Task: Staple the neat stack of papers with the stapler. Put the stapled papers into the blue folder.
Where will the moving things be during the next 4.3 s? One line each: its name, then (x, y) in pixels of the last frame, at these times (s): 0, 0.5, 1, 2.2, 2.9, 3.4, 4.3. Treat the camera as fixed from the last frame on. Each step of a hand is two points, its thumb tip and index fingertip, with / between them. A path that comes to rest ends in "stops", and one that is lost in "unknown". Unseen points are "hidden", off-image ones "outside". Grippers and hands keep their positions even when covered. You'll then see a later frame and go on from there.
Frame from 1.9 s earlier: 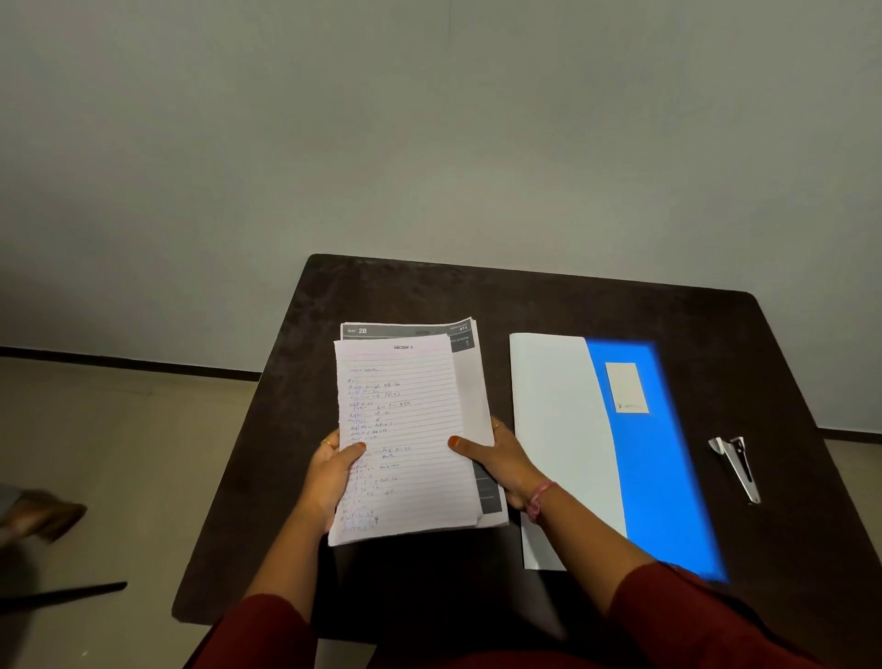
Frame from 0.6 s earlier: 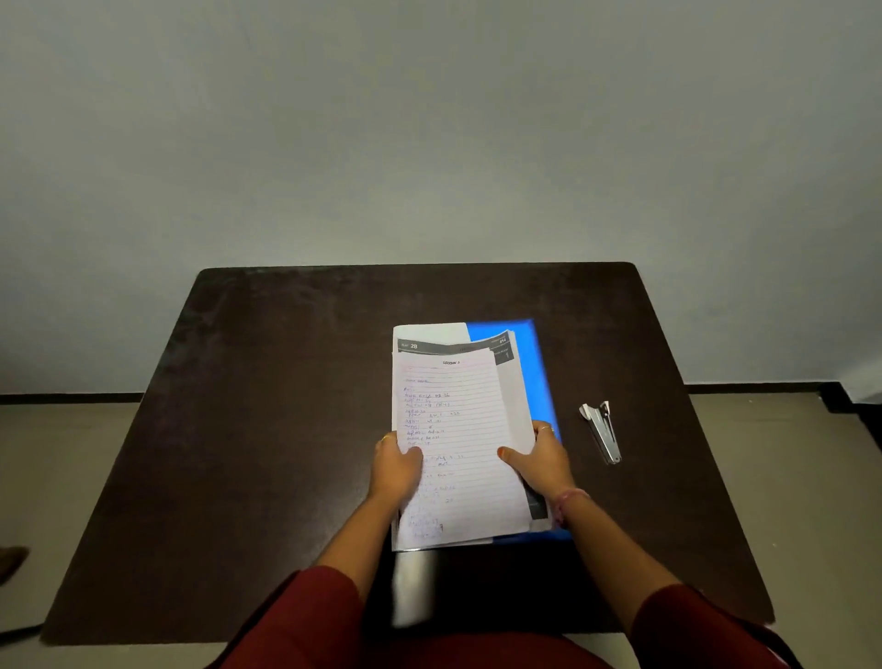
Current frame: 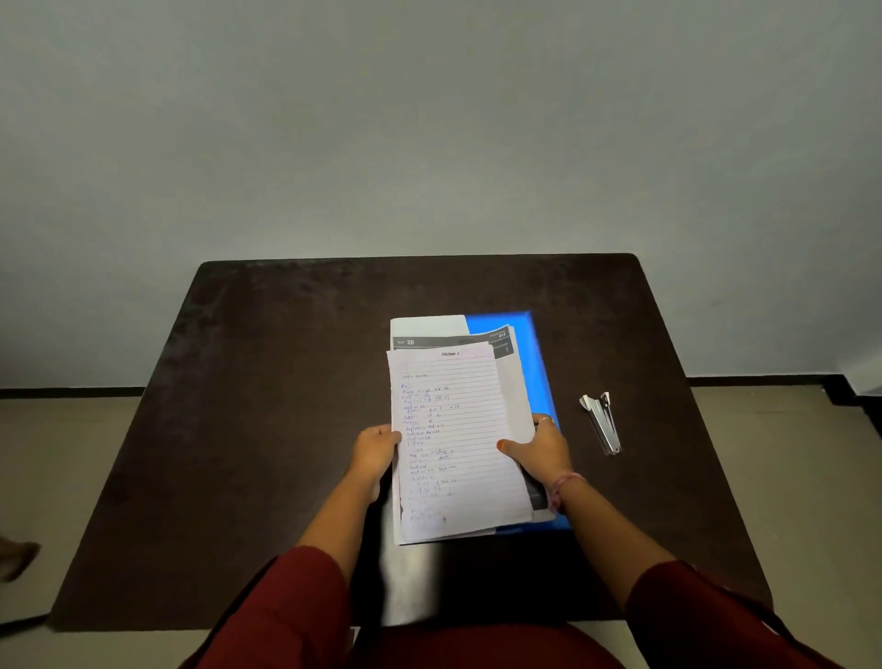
blue folder with white flap: (475, 417) (445, 419) (378, 420) (333, 409) (334, 410) (334, 410) (319, 409)
lined paper with handwritten notes: (453, 437) (425, 441) (403, 431) (511, 425) (496, 418) (496, 417) (491, 403)
printed WS 14 paper stack: (471, 426) (442, 429) (421, 419) (523, 417) (509, 411) (509, 409) (517, 401)
left hand: (400, 440)/(413, 435) (362, 436)/(369, 427) (298, 430)/(304, 420) (406, 459)/(387, 407) (453, 480)/(439, 418) (447, 469)/(439, 414) (248, 453)/(221, 439)
right hand: (500, 442)/(524, 423) (466, 448)/(487, 423) (442, 443)/(458, 418) (546, 434)/(560, 415) (535, 428)/(557, 405) (544, 421)/(574, 400) (360, 438)/(388, 401)

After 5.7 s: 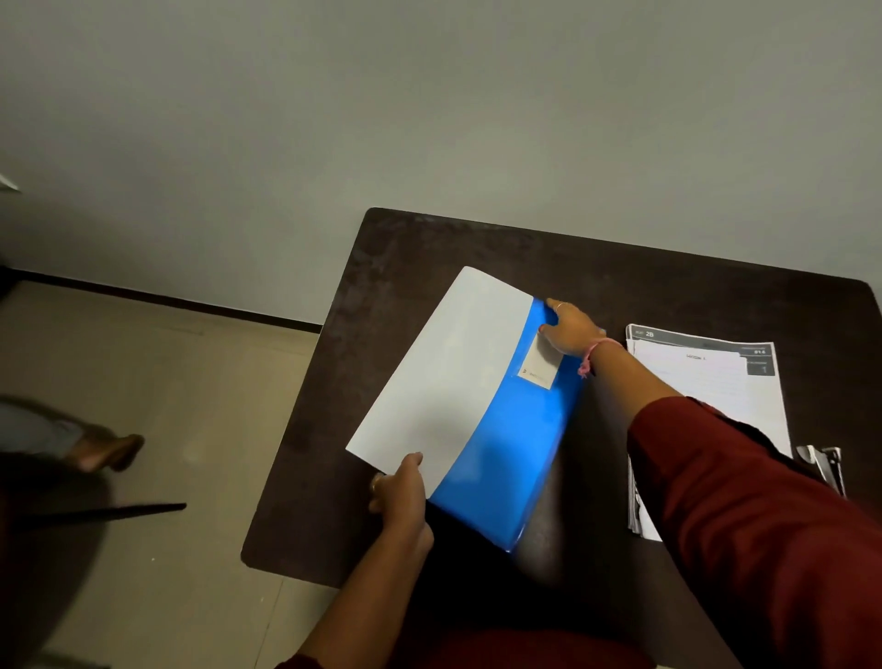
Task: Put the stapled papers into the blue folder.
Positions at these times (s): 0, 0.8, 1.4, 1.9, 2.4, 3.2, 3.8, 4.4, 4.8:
blue folder with white flap: (473, 400) (471, 405) (516, 397) (509, 403) (477, 406) (509, 414) (506, 414) (506, 411) (513, 416)
left hand: (420, 456)/(396, 475) (359, 423)/(360, 418) (489, 457)/(435, 454) (485, 475)/(443, 435) (427, 462)/(401, 411) (436, 451)/(418, 401) (459, 424)/(460, 381) (498, 429)/(471, 381) (496, 431)/(471, 380)
right hand: (542, 325)/(551, 298) (569, 360)/(570, 351) (596, 449)/(605, 432) (570, 481)/(578, 466) (622, 493)/(622, 462) (538, 442)/(556, 402) (489, 419)/(538, 383) (517, 398)/(527, 384) (565, 393)/(564, 404)

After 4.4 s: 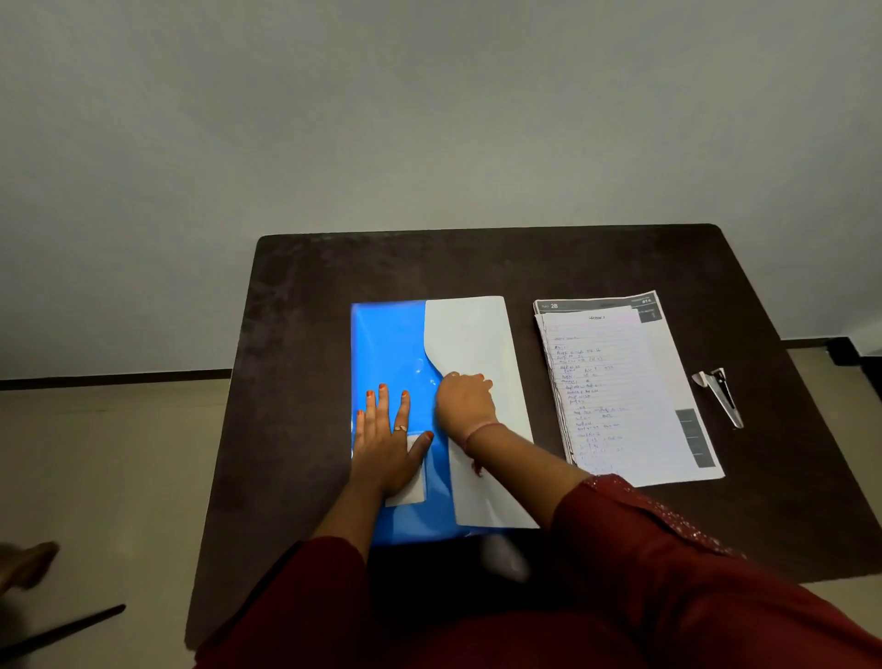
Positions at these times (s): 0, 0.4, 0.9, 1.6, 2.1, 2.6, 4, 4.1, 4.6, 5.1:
blue folder with white flap: (438, 410) (444, 413) (465, 415) (463, 412) (469, 414) (470, 415) (462, 413) stops
lined paper with handwritten notes: (611, 393) (611, 393) (611, 393) (611, 393) (627, 394) (629, 395) (625, 424) (628, 423) (628, 417) (626, 415)
printed WS 14 paper stack: (624, 386) (624, 386) (624, 386) (624, 386) (636, 386) (644, 386) (644, 411) (646, 410) (650, 406) (653, 406)
left hand: (431, 429)/(400, 389) (431, 432)/(399, 388) (425, 430)/(409, 387) (574, 436)/(543, 396) (577, 439)/(546, 400) (580, 441)/(548, 401) (574, 429)/(550, 392) (589, 417)/(548, 390) stops
right hand: (446, 394)/(455, 378) (488, 379)/(490, 389) (611, 401)/(620, 388) (661, 407)/(688, 394) (659, 388)/(673, 392) (671, 393)/(671, 384) (686, 422)/(690, 406) (687, 419)/(695, 402) (690, 412)/(701, 391) (705, 403)/(709, 390)

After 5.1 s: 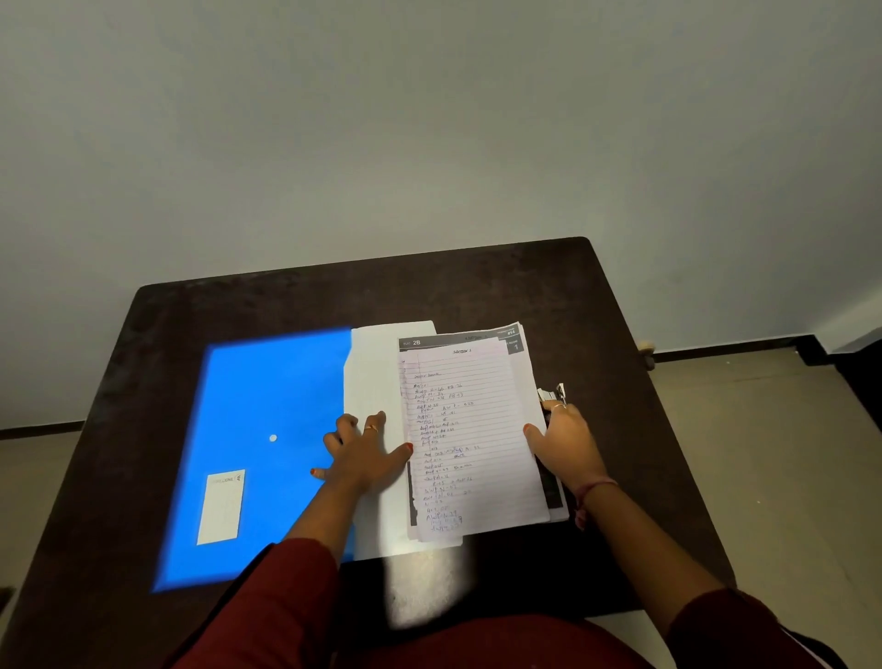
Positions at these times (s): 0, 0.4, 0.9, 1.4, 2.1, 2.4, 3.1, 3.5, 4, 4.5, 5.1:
lined paper with handwritten notes: (473, 436) (474, 436) (474, 435) (473, 437) (480, 442) (473, 436) (452, 431) (427, 435) (385, 428) (324, 440) (279, 448)
left hand: (412, 446)/(379, 413) (412, 443)/(381, 414) (408, 438)/(405, 424) (420, 440)/(414, 424) (422, 391)/(417, 385) (411, 379)/(425, 385) (348, 460)/(274, 440) (348, 476)/(280, 449) (325, 469)/(289, 445) (319, 478)/(337, 438) (332, 494)/(320, 443)
right hand: (527, 421)/(543, 406) (527, 423)/(536, 407) (502, 428)/(529, 410) (507, 416)/(514, 421) (521, 415)/(519, 402) (507, 406)/(504, 395) (474, 441)/(487, 413) (446, 440)/(469, 405) (404, 440)/(431, 401) (343, 449)/(373, 416) (330, 454)/(334, 445)

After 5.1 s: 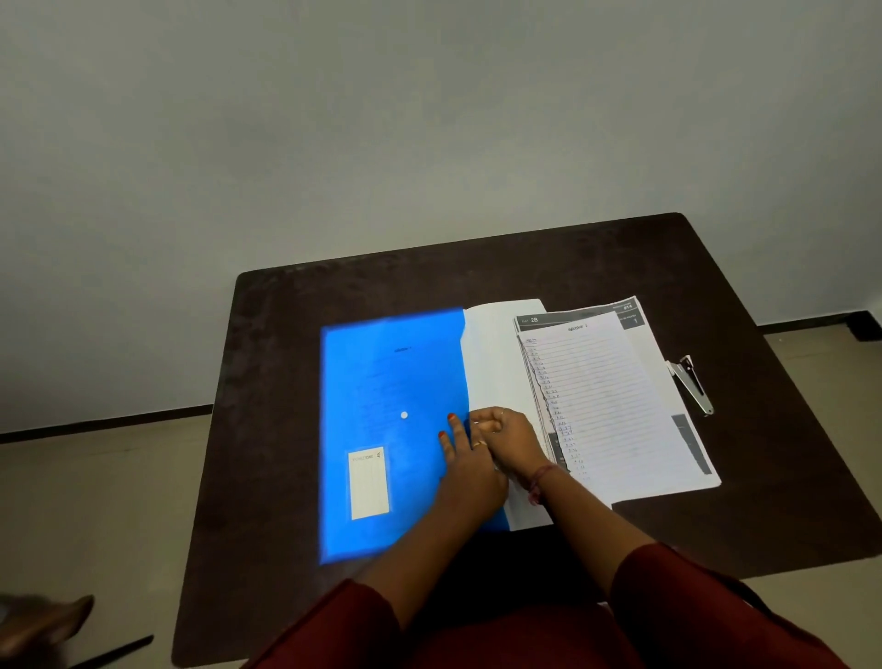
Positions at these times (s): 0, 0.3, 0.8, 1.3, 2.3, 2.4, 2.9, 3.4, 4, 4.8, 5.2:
lined paper with handwritten notes: (412, 425) (398, 418) (381, 428) stops
lined paper with writing along the margin: (599, 406) (599, 406) (599, 406) (599, 406) (614, 404) (617, 404) (621, 410) (619, 406) (593, 402) (597, 403) (589, 398)
left hand: (490, 465)/(466, 417) (498, 463)/(465, 413) (493, 467)/(462, 411) (497, 474)/(474, 417) (585, 433)/(565, 438) (584, 431)/(566, 437) (577, 427)/(579, 414) (577, 426)/(580, 407) (550, 423)/(548, 405) (487, 441)/(428, 425) (478, 436)/(418, 416)
right hand: (473, 428)/(471, 420) (469, 423)/(460, 415) (453, 426)/(457, 437) (517, 421)/(509, 411) (647, 395)/(661, 370) (647, 389)/(662, 368) (654, 389)/(646, 375) (647, 381)/(660, 365) (635, 402)/(626, 382) (638, 411)/(637, 390) (638, 410)/(636, 382)

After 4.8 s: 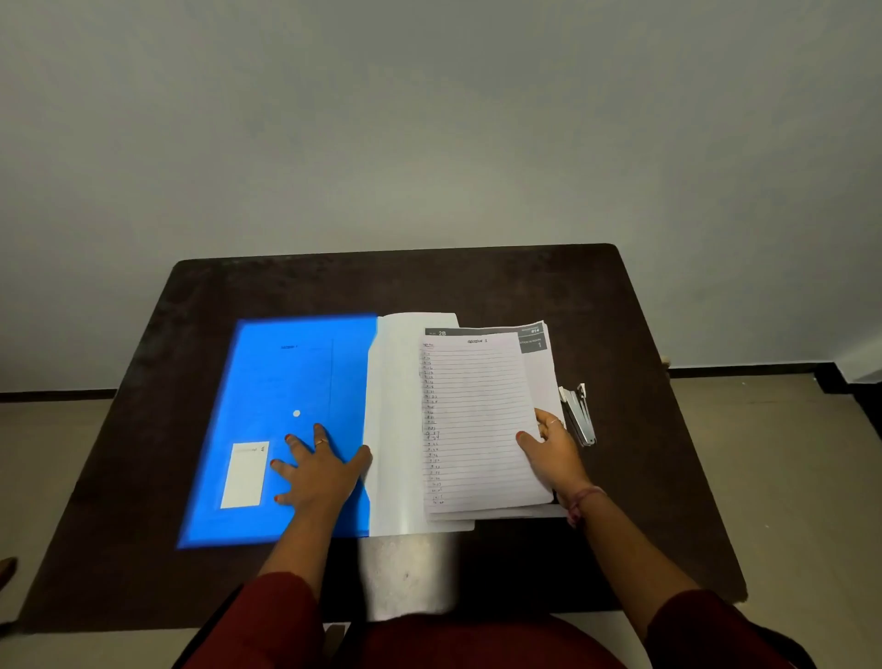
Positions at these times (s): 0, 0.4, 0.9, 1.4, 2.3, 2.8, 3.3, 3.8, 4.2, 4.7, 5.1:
blue folder with white flap: (313, 421) (312, 421) (308, 421) (303, 420) (296, 418) (293, 419) (305, 421) stops
lined paper with writing along the margin: (481, 421) (471, 415) (411, 430) (376, 398) (308, 414) (284, 426) (274, 426) stops
left hand: (365, 447)/(314, 425) (353, 440)/(302, 415) (337, 454)/(353, 419) (357, 462)/(339, 412) (352, 462)/(340, 406) (296, 434)/(289, 393) (197, 437)/(213, 431) (199, 439)/(208, 432) (223, 434)/(201, 415) (395, 432)/(391, 409) (429, 421)/(425, 419)
right hand: (518, 433)/(524, 412) (515, 431)/(522, 404) (461, 429)/(458, 407) (420, 395)/(421, 372) (355, 432)/(364, 405) (335, 438)/(337, 422) (326, 429)/(327, 422) (329, 428)/(327, 425) (387, 441)/(378, 431) (523, 437)/(531, 417) (543, 427)/(561, 414)

